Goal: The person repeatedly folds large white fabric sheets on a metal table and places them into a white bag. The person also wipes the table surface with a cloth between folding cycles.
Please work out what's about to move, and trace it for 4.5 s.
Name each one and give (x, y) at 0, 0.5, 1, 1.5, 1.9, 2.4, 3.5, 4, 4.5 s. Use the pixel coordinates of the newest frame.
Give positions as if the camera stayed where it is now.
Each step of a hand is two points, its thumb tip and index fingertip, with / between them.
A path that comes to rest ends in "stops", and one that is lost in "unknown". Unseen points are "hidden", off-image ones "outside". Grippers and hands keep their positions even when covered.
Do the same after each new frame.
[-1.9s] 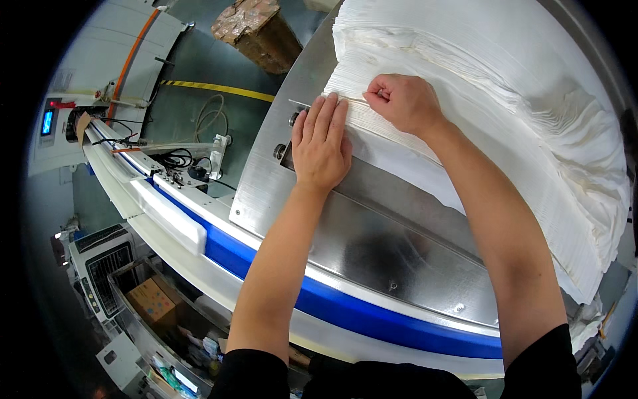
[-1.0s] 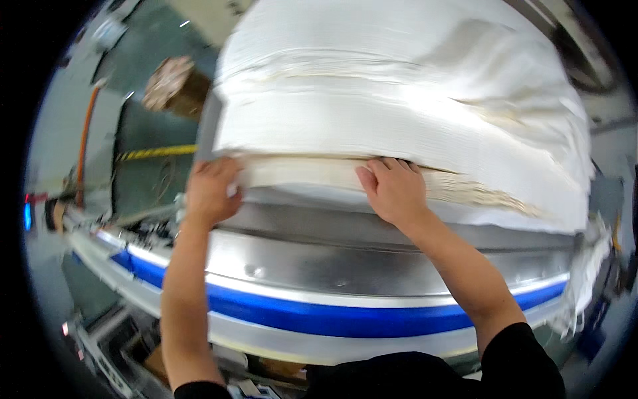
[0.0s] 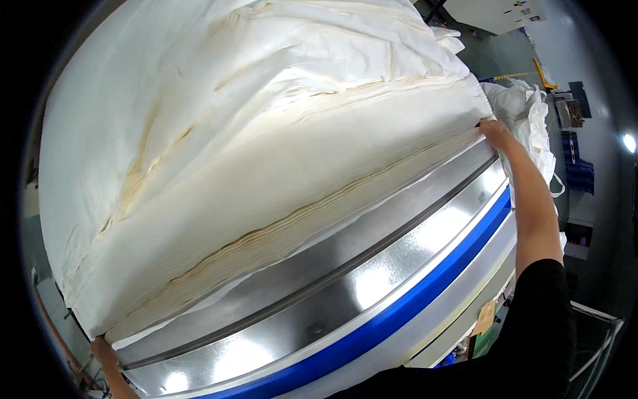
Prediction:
long stack of white fabric strips: (304, 227) (274, 259) (315, 367) (309, 374) (305, 378) (321, 350) outside outside outside
left hand: (104, 332)/(104, 330) (97, 346)/(98, 336) outside outside (154, 396)/(150, 395) (158, 379)/(155, 374) (323, 395)/(324, 387) (315, 394)/(314, 385) (337, 385)/(330, 374)
right hand: (482, 130)/(479, 127) (514, 133)/(506, 124) (528, 200)/(521, 195) (517, 218)/(517, 218) (517, 229)/(516, 224) (463, 273)/(458, 257) (245, 361)/(249, 377) (262, 361)/(267, 380) (314, 340)/(310, 355)

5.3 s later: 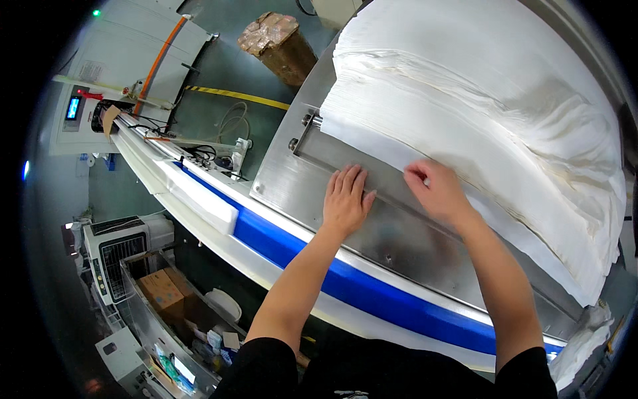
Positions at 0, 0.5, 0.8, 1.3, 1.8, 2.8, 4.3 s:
long stack of white fabric strips: (459, 190) (459, 190) (459, 190) (425, 168) (424, 176) (487, 240) (430, 333)
left hand: (371, 193)/(365, 174) (372, 195)/(367, 175) (368, 191)/(364, 170) (343, 129)/(343, 106) (337, 141)/(339, 122) (282, 119)/(283, 118) (234, 241)/(234, 239)
right hand: (409, 177)/(411, 176) (364, 107)/(369, 109) (365, 104)/(372, 105) (367, 102)/(374, 101) (366, 103)/(371, 103) (582, 284)/(574, 294) (551, 368)/(550, 365)

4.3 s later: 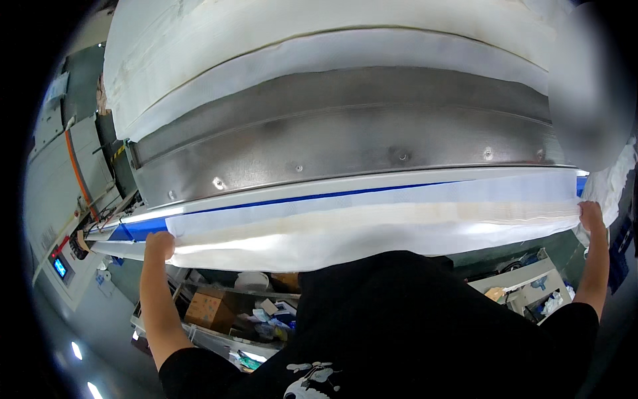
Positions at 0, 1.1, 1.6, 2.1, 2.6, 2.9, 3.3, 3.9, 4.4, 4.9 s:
long stack of white fabric strips: (374, 219) (376, 204) (270, 214) (270, 214) (270, 214) (270, 214) (270, 214) hidden hidden hidden
long stack of white fabric strips: (344, 40) (344, 40) (344, 40) (344, 40) (344, 40) (344, 40) (287, 59) (297, 74) (328, 78) (385, 87)
left hand: (166, 245)/(169, 242) (171, 193)/(169, 188) (178, 172)/(167, 166) (183, 143)/(170, 135) (184, 142)/(170, 133) (173, 142)/(157, 134) (144, 129)/(129, 121) (148, 142)/(139, 136) (143, 149)/(144, 126) (133, 146)/(133, 146)
right hand: (584, 213)/(581, 208) (536, 215)/(535, 199) (514, 206)/(520, 201) (268, 121)/(277, 115) (137, 104)/(142, 100) (139, 100)/(144, 95) (139, 98)/(142, 92) (134, 106)/(139, 99) (402, 27)/(419, 45) (568, 88)/(566, 105)

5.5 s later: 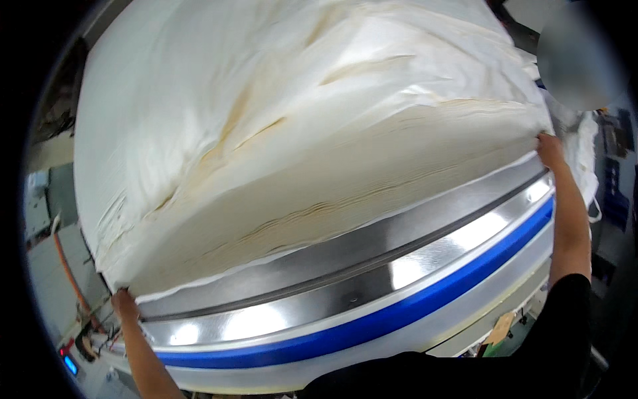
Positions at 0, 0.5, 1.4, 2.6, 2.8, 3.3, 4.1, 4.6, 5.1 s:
long stack of white fabric strips: (334, 214) (247, 247) (184, 276) (339, 212) (350, 212) (310, 236) (223, 266) (176, 291) (173, 284)
left hand: (124, 299)/(125, 297) (133, 307)/(121, 297) (139, 300)/(130, 295) (127, 295)/(127, 296) (126, 300)/(126, 300) (133, 313)/(131, 307) (143, 308)/(131, 301) (145, 307)/(136, 303) (148, 306)/(138, 300)
right hand: (540, 143)/(537, 136) (528, 148)/(525, 132) (223, 276)/(209, 266) (510, 135)/(513, 149) (520, 135)/(523, 143) (534, 143)/(533, 137) (498, 175)/(500, 151) (149, 306)/(145, 292) (131, 283)/(132, 279)

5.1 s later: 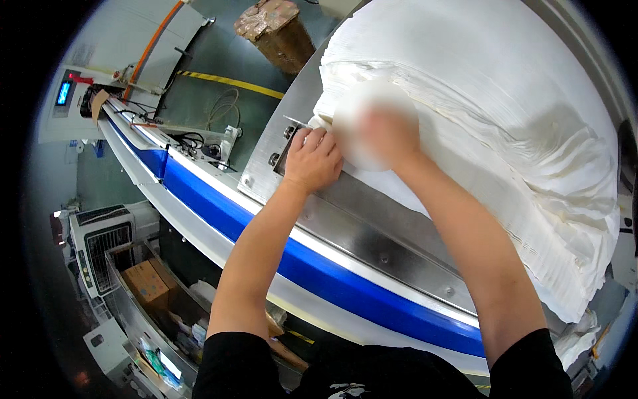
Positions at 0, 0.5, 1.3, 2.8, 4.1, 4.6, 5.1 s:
long stack of white fabric strips: (434, 190) (464, 227) (498, 272) (477, 336) (211, 306) stops
large crumpled white fabric sheets: (508, 140) (508, 140) (508, 140) (508, 140) (508, 140) (508, 140) (518, 165)
left hand: (334, 156)/(342, 141) (314, 153)/(330, 136) (263, 124)/(264, 121) (223, 223)/(219, 215) (307, 205)/(311, 192) (350, 180)/(364, 155) (372, 133)/(397, 107)
right hand: (363, 126)/(366, 125) (499, 231)/(494, 242) (565, 322)/(564, 318) (531, 372)/(530, 368) (493, 349)/(499, 348) (474, 321)/(477, 317) (444, 335)/(446, 332)

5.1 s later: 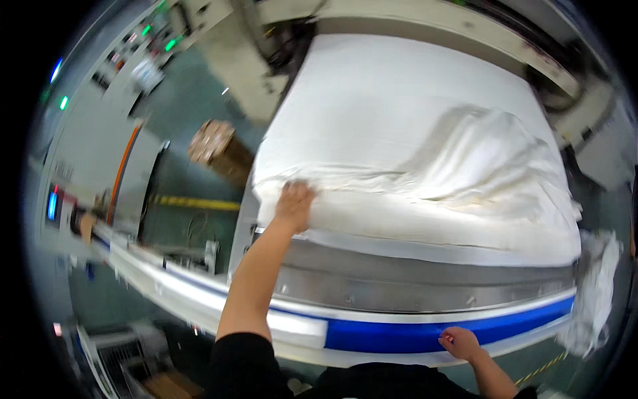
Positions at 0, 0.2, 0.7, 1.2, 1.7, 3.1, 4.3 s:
large crumpled white fabric sheets: (444, 175) (448, 168) (458, 181) (498, 133) (526, 116) (635, 246) (591, 250)
left hand: (299, 219)/(309, 192) (286, 226)/(292, 199) (259, 130)/(390, 88) (371, 176)/(361, 71) (477, 248)/(471, 231) unknown
right hand: (439, 341)/(442, 338) (429, 341)/(431, 338) (519, 252)/(496, 248) unknown

